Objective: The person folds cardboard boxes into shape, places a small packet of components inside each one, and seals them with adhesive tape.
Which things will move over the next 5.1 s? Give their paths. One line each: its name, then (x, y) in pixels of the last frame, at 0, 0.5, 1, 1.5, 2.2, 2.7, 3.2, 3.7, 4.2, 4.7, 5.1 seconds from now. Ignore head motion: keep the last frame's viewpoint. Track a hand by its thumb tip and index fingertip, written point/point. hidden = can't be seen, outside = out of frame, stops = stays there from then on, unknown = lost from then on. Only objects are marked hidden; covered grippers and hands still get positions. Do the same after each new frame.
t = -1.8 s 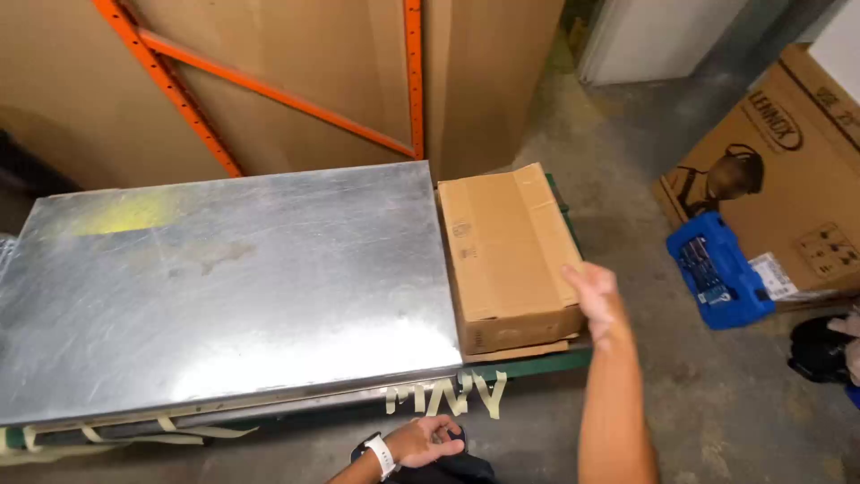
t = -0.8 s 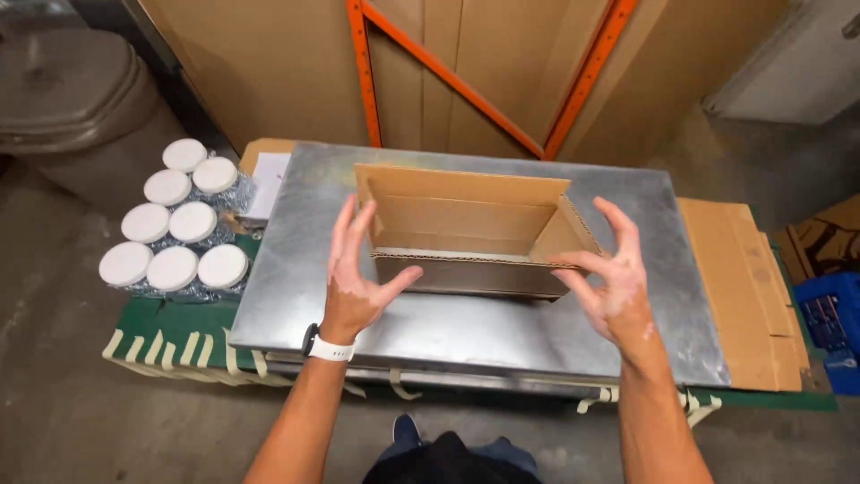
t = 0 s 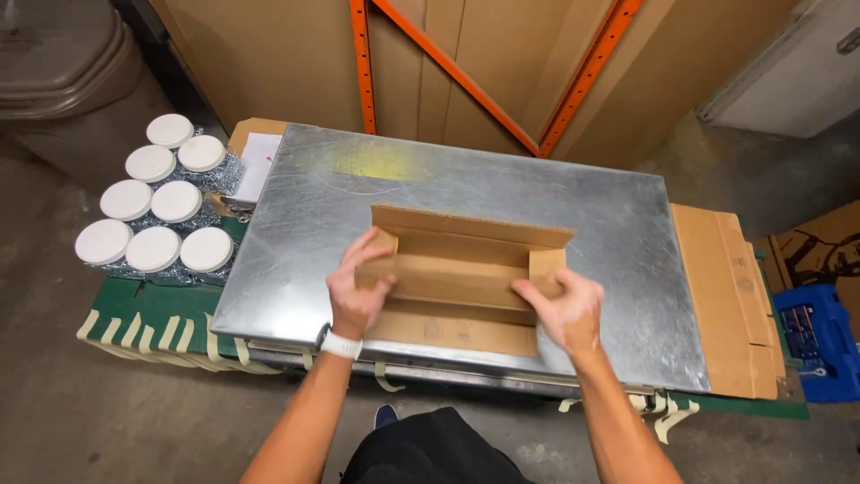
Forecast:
brown cardboard box: (464, 280) (449, 264) (452, 252) (450, 263) (456, 253) (455, 259) (458, 254) (457, 254) (449, 254) stops
strip of masking tape: (383, 378) (383, 378) (383, 378) (380, 384) (430, 357) (436, 241) (420, 246) (444, 217) (430, 224) stops
left hand: (395, 276)/(391, 246) (399, 242)/(339, 195) (394, 261)/(385, 233) (379, 357)/(365, 353) (436, 302)/(430, 292) (399, 195)/(398, 195) (393, 194)/(395, 195) (372, 200)/(377, 198) (355, 209)/(353, 211) (361, 219)/(360, 232) (358, 219)/(349, 229)
right hand: (513, 280)/(539, 292) (500, 261)/(547, 193) (427, 268)/(427, 233) (426, 266)/(429, 231) (435, 235)/(439, 245) (449, 244)/(448, 252) (404, 253)/(414, 250) (495, 227)/(505, 234) (493, 235)/(501, 242) stops

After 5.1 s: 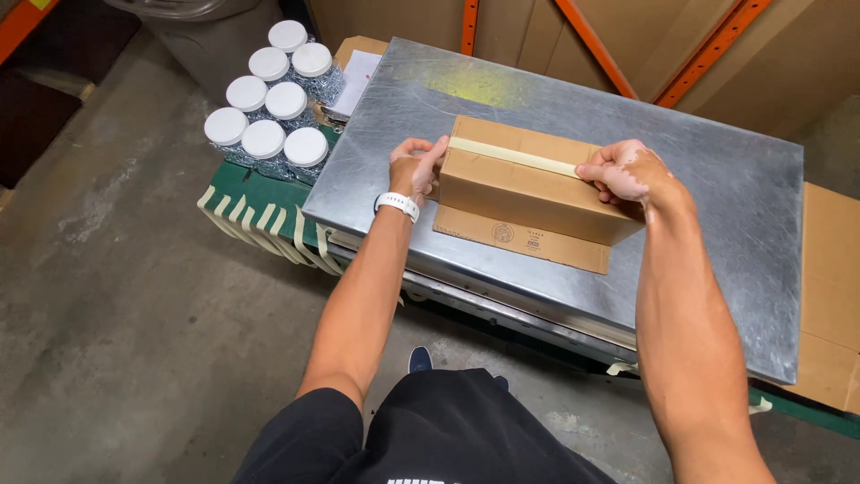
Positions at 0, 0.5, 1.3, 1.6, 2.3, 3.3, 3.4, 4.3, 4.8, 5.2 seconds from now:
brown cardboard box: (532, 186) (532, 187) (540, 185) (539, 184) (537, 183) (547, 190) (544, 189) (545, 186) (515, 185) (521, 157)
strip of masking tape: (519, 157) (519, 156) (551, 160) (548, 164) (537, 163) (550, 171) (549, 168) (555, 166) hidden hidden
left hand: (447, 141)/(436, 152) (449, 145)/(439, 147) (464, 128)/(441, 145) (464, 129)/(441, 146) (467, 131)/(441, 148) (501, 143)/(448, 147) (490, 142)/(448, 149) (481, 129)/(451, 143) (402, 149)/(410, 164) (419, 187)/(412, 142)
right hand: (582, 176)/(588, 186) (580, 176)/(587, 186) (646, 180)/(654, 193) (640, 185)/(643, 204) (542, 157)/(558, 149) (634, 187)/(675, 182) (645, 185)/(658, 196) (645, 183)/(663, 185) (623, 233)/(609, 263) (592, 229)/(624, 193)

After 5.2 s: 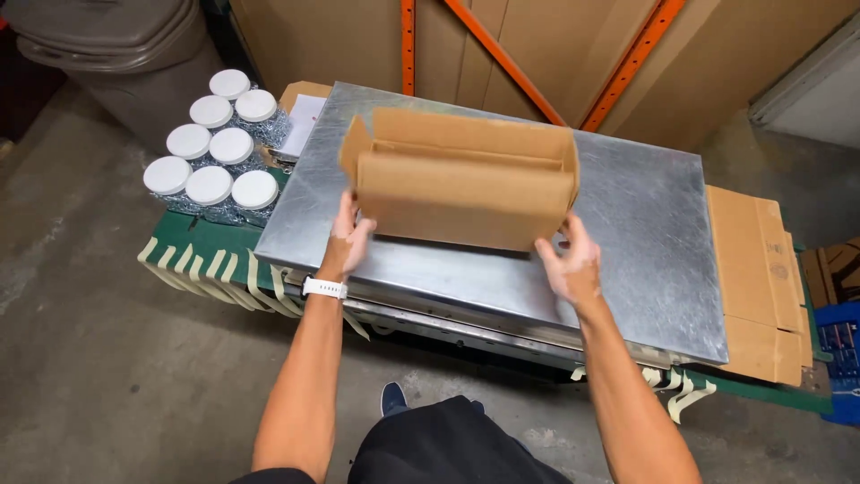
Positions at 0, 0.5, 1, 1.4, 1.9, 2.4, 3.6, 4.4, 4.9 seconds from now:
brown cardboard box: (464, 181) (444, 200) (422, 212) (425, 217) (388, 199) (392, 203) (394, 184) (384, 177) (384, 186)
white-lidded clear jar of metal parts: (257, 198) (257, 198) (257, 198) (257, 198) (268, 197) (244, 141) (337, 171) (337, 171) hidden
left hand: (372, 216)/(361, 175) (346, 184)/(352, 213) (318, 193)/(326, 215) (342, 201)/(335, 192) (271, 227)/(276, 173) (248, 184)/(235, 127) (329, 201)/(335, 177) (330, 187)/(285, 127) (334, 181)/(325, 154)
right hand: (535, 241)/(558, 207) (491, 186)/(481, 186) (438, 273)/(450, 171) (444, 263)/(438, 176) (403, 248)/(400, 162) (404, 251)/(421, 165) (386, 257)/(435, 170) (426, 200)/(483, 124) (361, 212)/(365, 175)

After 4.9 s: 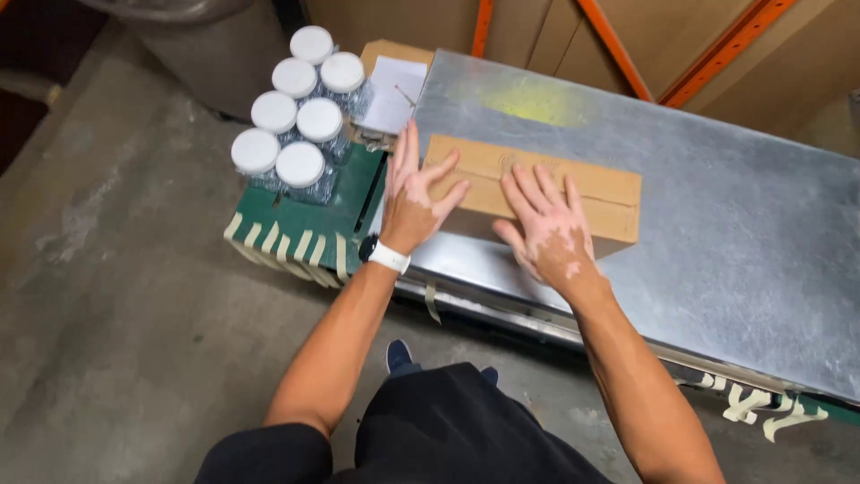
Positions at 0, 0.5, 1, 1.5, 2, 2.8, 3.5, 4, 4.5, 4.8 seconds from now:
brown cardboard box: (527, 195) (516, 209) (518, 215) (537, 213) (526, 208) (521, 201) stops
strip of masking tape: (431, 301) (426, 303) (437, 306) (505, 240) (519, 172) (504, 177) (507, 178) (516, 180) (529, 185) (528, 187)
left hand: (468, 185)/(457, 151) (424, 291)/(415, 286) (436, 313)/(432, 320) (500, 152)/(496, 148) (460, 141)/(465, 144) (417, 161)/(413, 171) (425, 159)/(424, 165) (447, 154)/(410, 167) stops
right hand: (498, 223)/(504, 179) (491, 218)/(501, 183) (494, 214)/(502, 185) (530, 152)/(507, 182) (568, 193)/(564, 205) (574, 192)/(587, 213) (577, 193)/(588, 211) (594, 198)/(609, 213) (623, 205)/(626, 224) (628, 208)/(617, 243)

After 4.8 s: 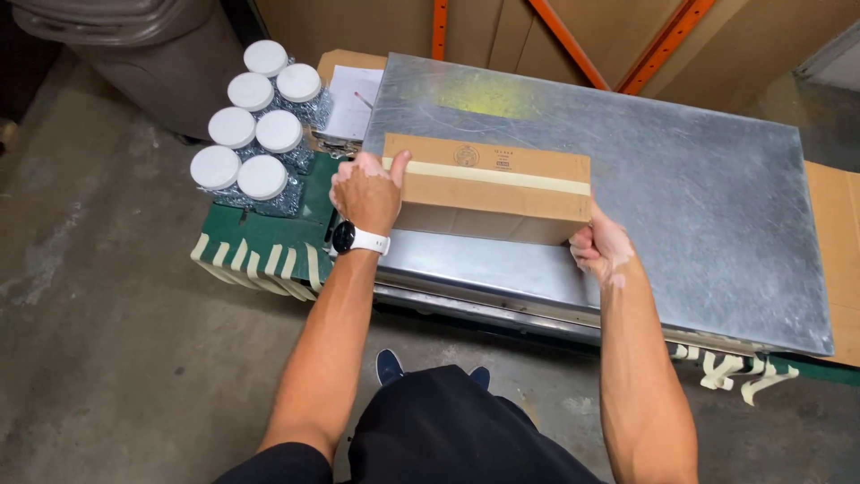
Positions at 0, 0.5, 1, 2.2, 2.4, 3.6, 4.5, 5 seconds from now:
brown cardboard box: (486, 186) (487, 187) (487, 187) (755, 109) (760, 107) (753, 100) stops
brown cardboard box: (837, 249) (837, 249) (837, 249) (837, 249) (837, 249) (783, 252) outside (656, 174)
strip of masking tape: (489, 176) (496, 176) (489, 176) (764, 90) (769, 89) (769, 80) stops
left hand: (405, 154)/(376, 170) (409, 152)/(376, 170) (401, 162)/(383, 173) (712, 102)/(658, 76) (723, 96)/(670, 73) outside outside (650, 239)/(680, 214)
right hand: (586, 188)/(580, 223) (415, 207)/(423, 166) (564, 202)/(567, 186) (851, 129)/(857, 110) (855, 124)/outside outside outside (773, 185)/(802, 120)

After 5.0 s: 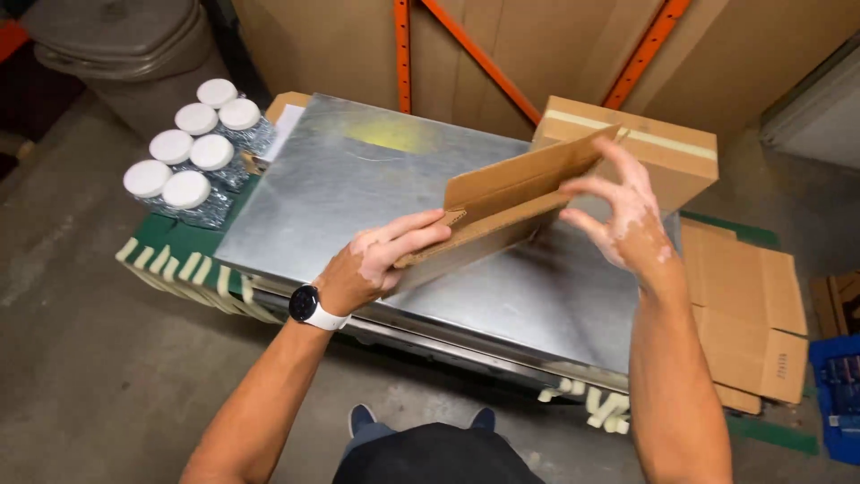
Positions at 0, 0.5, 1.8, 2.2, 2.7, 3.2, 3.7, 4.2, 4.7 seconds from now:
brown cardboard box: (508, 208) (417, 221) (351, 217) (377, 217) (397, 208) (391, 203) (371, 210) stops
strip of masking tape: hidden hidden hidden (197, 280) (248, 283) (193, 293) (267, 190) (308, 167) (300, 165)
left hand: (426, 251)/(449, 229) (316, 268)/(307, 190) (266, 186)/(261, 175) (182, 210)/(184, 189) (251, 293)/(256, 301) (200, 273)/(210, 268) (267, 146)/(273, 143) (279, 146)/(279, 145) (244, 143)/(245, 157)
right hand: (561, 215)/(577, 159) (436, 259)/(440, 249) (347, 206)/(348, 186) (311, 202)/(308, 181) (310, 201)/(310, 180) (307, 193)/(307, 182) (310, 182)/(309, 185) (371, 187)/(375, 189) (388, 185)/(393, 200)

